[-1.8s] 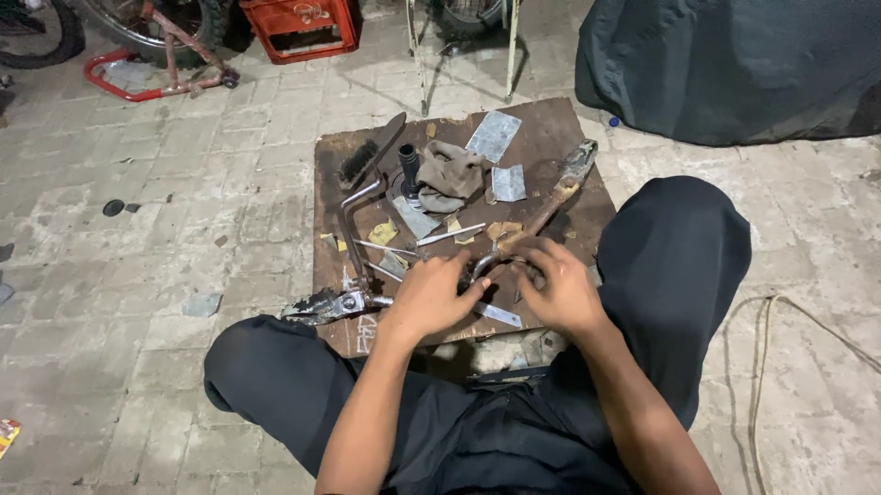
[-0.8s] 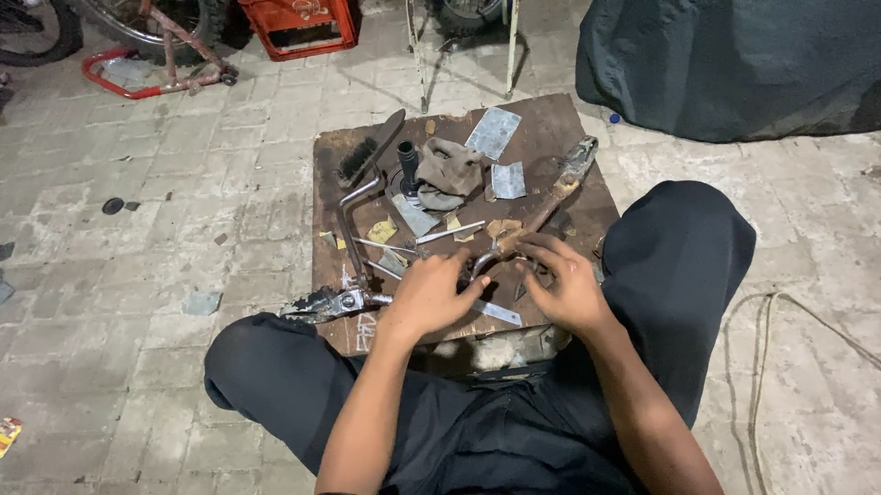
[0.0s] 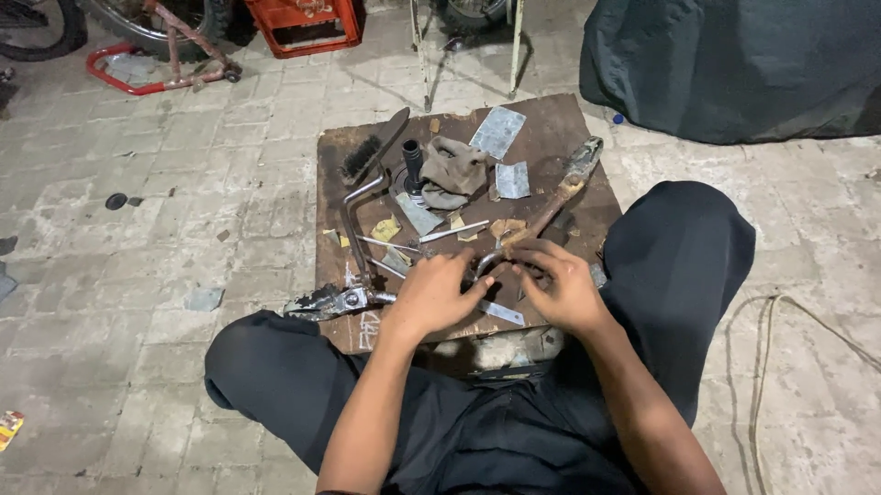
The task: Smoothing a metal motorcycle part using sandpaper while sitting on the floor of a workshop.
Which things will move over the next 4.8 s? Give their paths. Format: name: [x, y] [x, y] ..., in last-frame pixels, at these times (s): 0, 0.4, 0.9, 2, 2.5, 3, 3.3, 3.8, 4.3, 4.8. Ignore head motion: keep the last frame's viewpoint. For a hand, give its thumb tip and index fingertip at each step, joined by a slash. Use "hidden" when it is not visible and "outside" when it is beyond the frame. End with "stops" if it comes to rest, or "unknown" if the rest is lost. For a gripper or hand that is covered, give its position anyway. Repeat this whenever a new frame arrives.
small brown sandpaper piece: [508, 249] [515, 243] [526, 241] [518, 240] [523, 243] [524, 240] [521, 242] [512, 247] stops
right hand: [517, 275]/[513, 261] [521, 259]/[519, 255] [533, 250]/[531, 246] [527, 254]/[521, 251] [525, 252]/[531, 256] [528, 245]/[531, 250] [527, 244]/[529, 248] [518, 265]/[516, 251] stops

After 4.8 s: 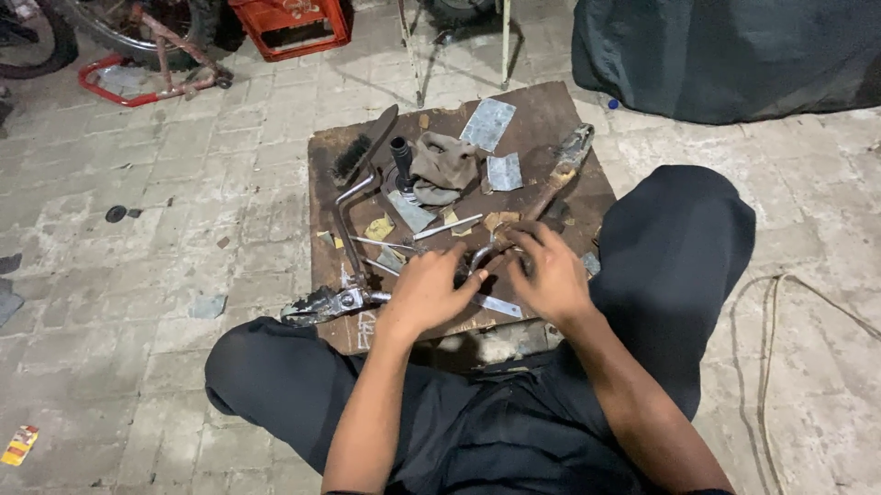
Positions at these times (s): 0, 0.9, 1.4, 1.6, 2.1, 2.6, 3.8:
right hand: [511, 260]/[509, 239] [519, 251]/[513, 245] [523, 246]/[522, 240] [523, 248]/[521, 240] [524, 248]/[523, 244] [520, 251]/[522, 247] [517, 258]/[523, 248]

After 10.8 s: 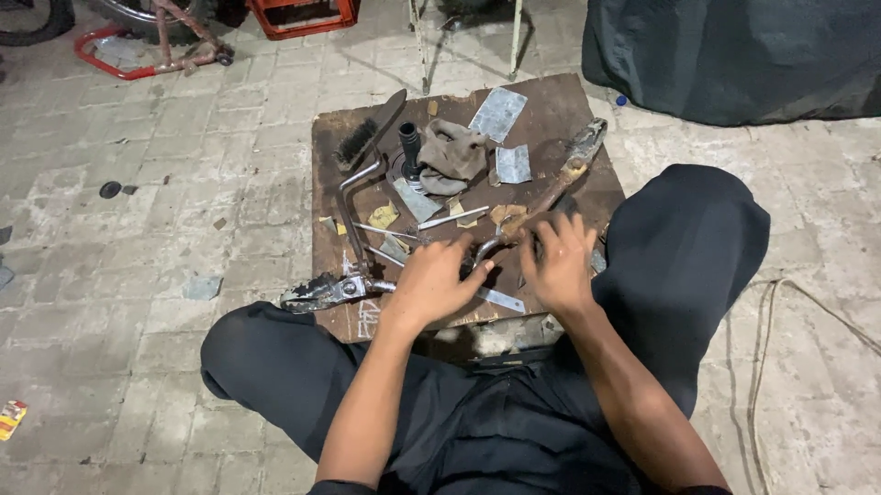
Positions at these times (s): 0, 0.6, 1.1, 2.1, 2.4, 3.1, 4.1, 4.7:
right hand: [524, 233]/[534, 241] [523, 233]/[529, 240] [526, 235]/[536, 243] [518, 239]/[524, 237] [514, 240]/[520, 239] [515, 239]/[517, 242] [512, 244]/[522, 233] [510, 254]/[513, 237]

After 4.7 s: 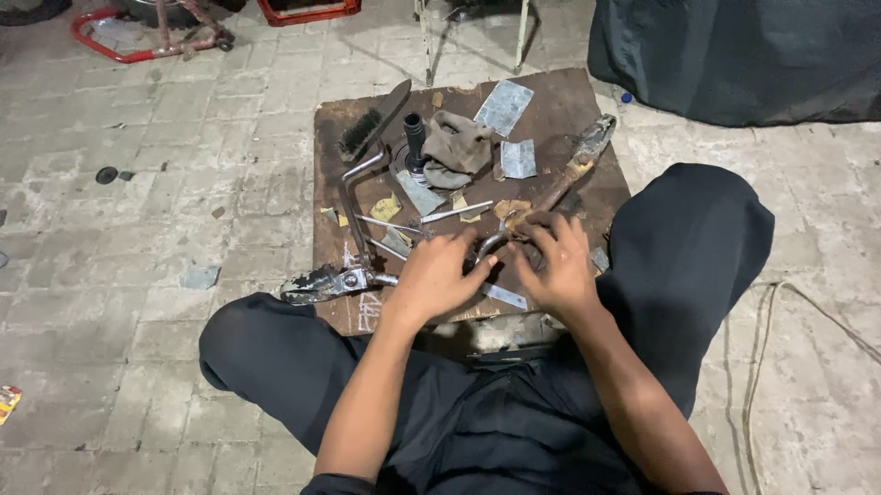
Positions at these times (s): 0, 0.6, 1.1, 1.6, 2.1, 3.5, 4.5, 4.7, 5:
small brown sandpaper piece: [513, 230] [517, 227] stops
right hand: [513, 250]/[516, 233] [518, 248]/[518, 236] [526, 240]/[529, 234] [534, 232]/[539, 237] [531, 235]/[535, 230] stops

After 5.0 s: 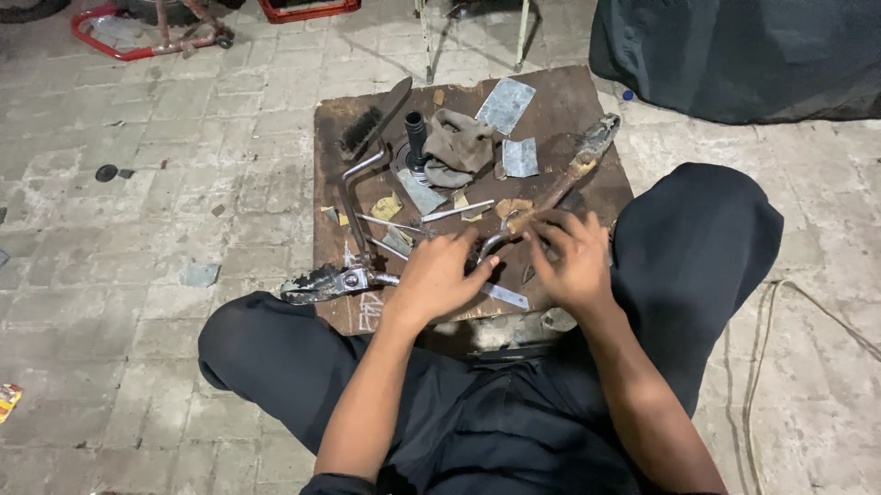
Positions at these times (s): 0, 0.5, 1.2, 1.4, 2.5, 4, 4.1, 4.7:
small brown sandpaper piece: [524, 223] [517, 226] [519, 223] [515, 226] [525, 221] [542, 215] [530, 217] [520, 223]
right hand: [530, 240]/[531, 230] [519, 246]/[520, 242] [524, 243]/[525, 229] [517, 250]/[516, 235] [534, 240]/[533, 237] [545, 213]/[542, 212] [536, 218]/[539, 214] [528, 227]/[527, 230]

